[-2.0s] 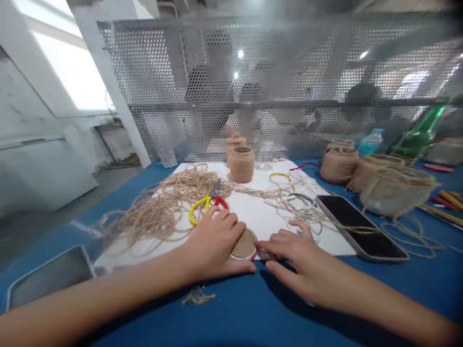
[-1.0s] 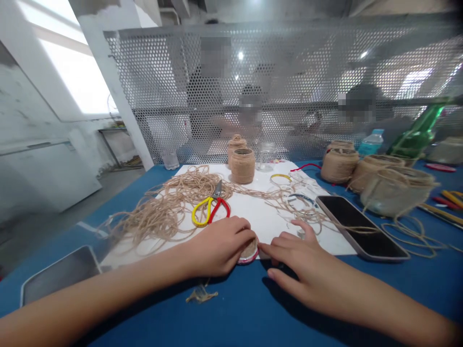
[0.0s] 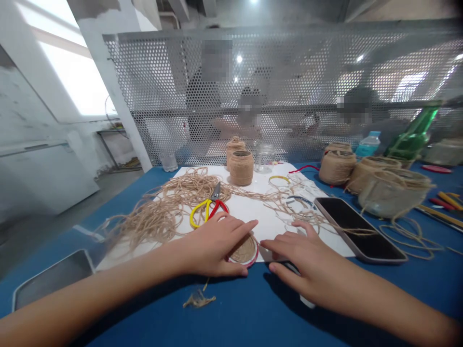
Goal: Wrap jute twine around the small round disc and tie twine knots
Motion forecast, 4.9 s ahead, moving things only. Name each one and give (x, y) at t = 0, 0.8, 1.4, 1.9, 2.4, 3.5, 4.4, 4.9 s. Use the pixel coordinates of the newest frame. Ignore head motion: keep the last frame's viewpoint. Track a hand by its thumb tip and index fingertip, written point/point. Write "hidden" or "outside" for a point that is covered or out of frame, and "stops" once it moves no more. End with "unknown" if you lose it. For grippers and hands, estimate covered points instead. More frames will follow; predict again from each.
red-rimmed round disc covered in twine: (242, 251) (239, 239) (241, 241) (244, 242) (240, 241) (242, 245) stops
left hand: (248, 277)/(260, 226) (253, 261)/(251, 227) (253, 261)/(252, 238) (251, 257)/(255, 240) (240, 256)/(258, 226) (240, 234)/(244, 227) (238, 234)/(246, 232) (235, 240)/(252, 233)
right hand: (274, 264)/(271, 263) (274, 266)/(262, 254) (267, 275)/(260, 265) (267, 275)/(260, 267) (268, 274)/(263, 268) (279, 246)/(263, 241) (277, 249)/(267, 251) (275, 252)/(267, 254)

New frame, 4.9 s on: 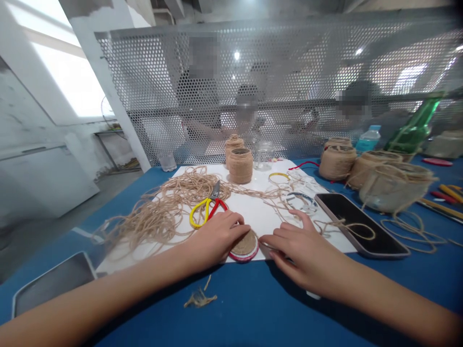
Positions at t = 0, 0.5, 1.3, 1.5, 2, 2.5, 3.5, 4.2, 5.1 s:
long strand of jute twine: (260, 244) (259, 246) (258, 248) (258, 248) (269, 215) (270, 215) (260, 238) (266, 221) (266, 223)
left hand: (235, 239)/(251, 232) (238, 241)/(256, 232) (239, 241)/(257, 234) (239, 241)/(256, 235) (247, 245)/(255, 236) (239, 250)/(259, 226) (247, 257)/(249, 228) (254, 263)/(255, 234) (256, 289)/(256, 244)
right hand: (275, 250)/(268, 253) (273, 248)/(266, 259) (270, 250)/(262, 259) (270, 254)/(268, 266) (264, 263)/(254, 255) (270, 255)/(258, 251) (275, 254)/(265, 246) (269, 260)/(263, 257) (270, 264)/(263, 267)

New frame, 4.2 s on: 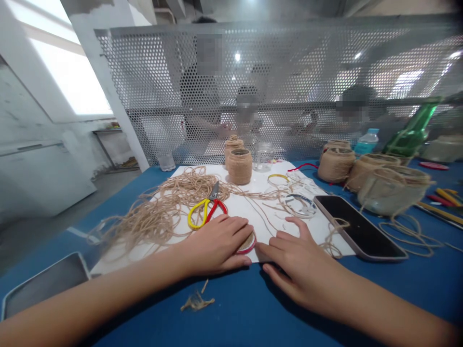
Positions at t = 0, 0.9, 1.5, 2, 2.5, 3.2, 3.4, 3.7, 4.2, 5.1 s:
left hand: (253, 265)/(254, 236) (255, 293)/(255, 246) (256, 291)/(256, 242) (252, 291)/(256, 246) (236, 255)/(254, 223) (255, 274)/(247, 228) (232, 265)/(257, 228) (239, 266)/(253, 225) (246, 257)/(247, 232) (239, 233)/(244, 235)
right hand: (268, 263)/(262, 259) (269, 267)/(262, 270) (274, 268)/(269, 272) (269, 280)/(265, 279) (273, 269)/(268, 269) (271, 259)/(264, 256) (273, 254)/(265, 251) (277, 250)/(264, 247) (278, 248)/(261, 240) (273, 251)/(264, 251)

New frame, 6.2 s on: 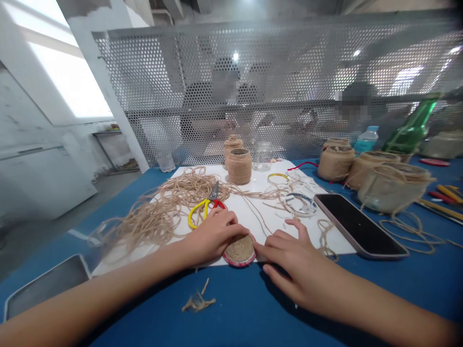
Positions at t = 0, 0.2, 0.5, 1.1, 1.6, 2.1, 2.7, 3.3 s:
red-rimmed round disc covered in twine: (239, 249) (239, 248) (239, 248) (239, 248) (219, 218) (142, 156) (158, 153) (166, 158)
long strand of jute twine: (260, 221) (260, 221) (260, 220) (258, 215) (264, 209) (238, 173) (252, 160) (271, 148)
left hand: (240, 235)/(248, 236) (238, 230)/(249, 222) (232, 228)/(246, 218) (245, 280)/(263, 231) (226, 245)/(244, 180) (137, 143)/(185, 117) (169, 166)/(178, 121) (178, 172)/(179, 140)
right hand: (270, 265)/(264, 265) (268, 261)/(261, 261) (274, 252)/(257, 243) (294, 236)/(264, 228) (294, 227)/(277, 226) (257, 187)/(255, 192) (282, 165)/(277, 172) (340, 147)/(334, 156)

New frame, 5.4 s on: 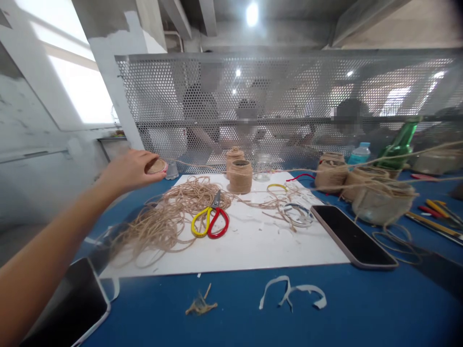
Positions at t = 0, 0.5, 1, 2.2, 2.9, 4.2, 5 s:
red-rimmed round disc covered in twine: (156, 168) (162, 171) (182, 182) (243, 238) (247, 235) (249, 261) (252, 257)
long strand of jute twine: hidden hidden (265, 227) (270, 242) (272, 241) (275, 262) (276, 262)
left hand: (165, 173)/(160, 161) (170, 176)/(165, 166) (191, 191)/(192, 172) (244, 228)/(251, 217) (244, 230)/(240, 233) (250, 242)/(247, 252) (250, 242)/(251, 247)

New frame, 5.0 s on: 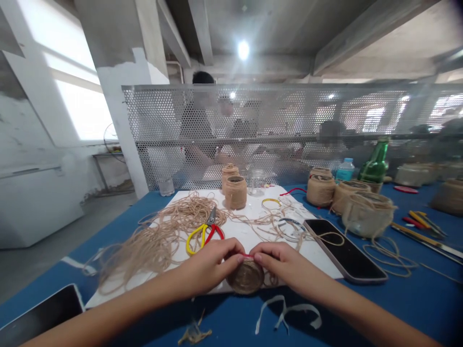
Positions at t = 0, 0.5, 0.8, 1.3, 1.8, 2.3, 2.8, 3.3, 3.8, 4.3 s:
red-rimmed round disc covered in twine: (245, 275) (243, 272) (242, 266) (242, 263) (241, 261) (242, 252) (247, 257) (249, 260) (251, 277) (243, 259)
long strand of jute twine: (270, 280) (275, 279) (264, 256) (261, 253) (259, 250) (260, 260) (266, 270) (272, 269) (277, 286) (261, 254)
left hand: (243, 259)/(244, 264) (245, 259)/(242, 263) (243, 254)/(241, 259) (242, 246)/(236, 253) (239, 240)/(233, 249) (236, 234)/(235, 241) (242, 244)/(240, 248) (243, 242)/(240, 248) (249, 260)/(250, 263) (242, 246)/(238, 253)
right hand: (254, 256)/(250, 267) (256, 256)/(250, 266) (256, 252)/(247, 258) (266, 249)/(253, 248) (269, 250)/(252, 243) (265, 254)/(250, 237) (263, 243)/(258, 245) (260, 246)/(256, 249) (255, 262)/(255, 272) (265, 249)/(263, 253)

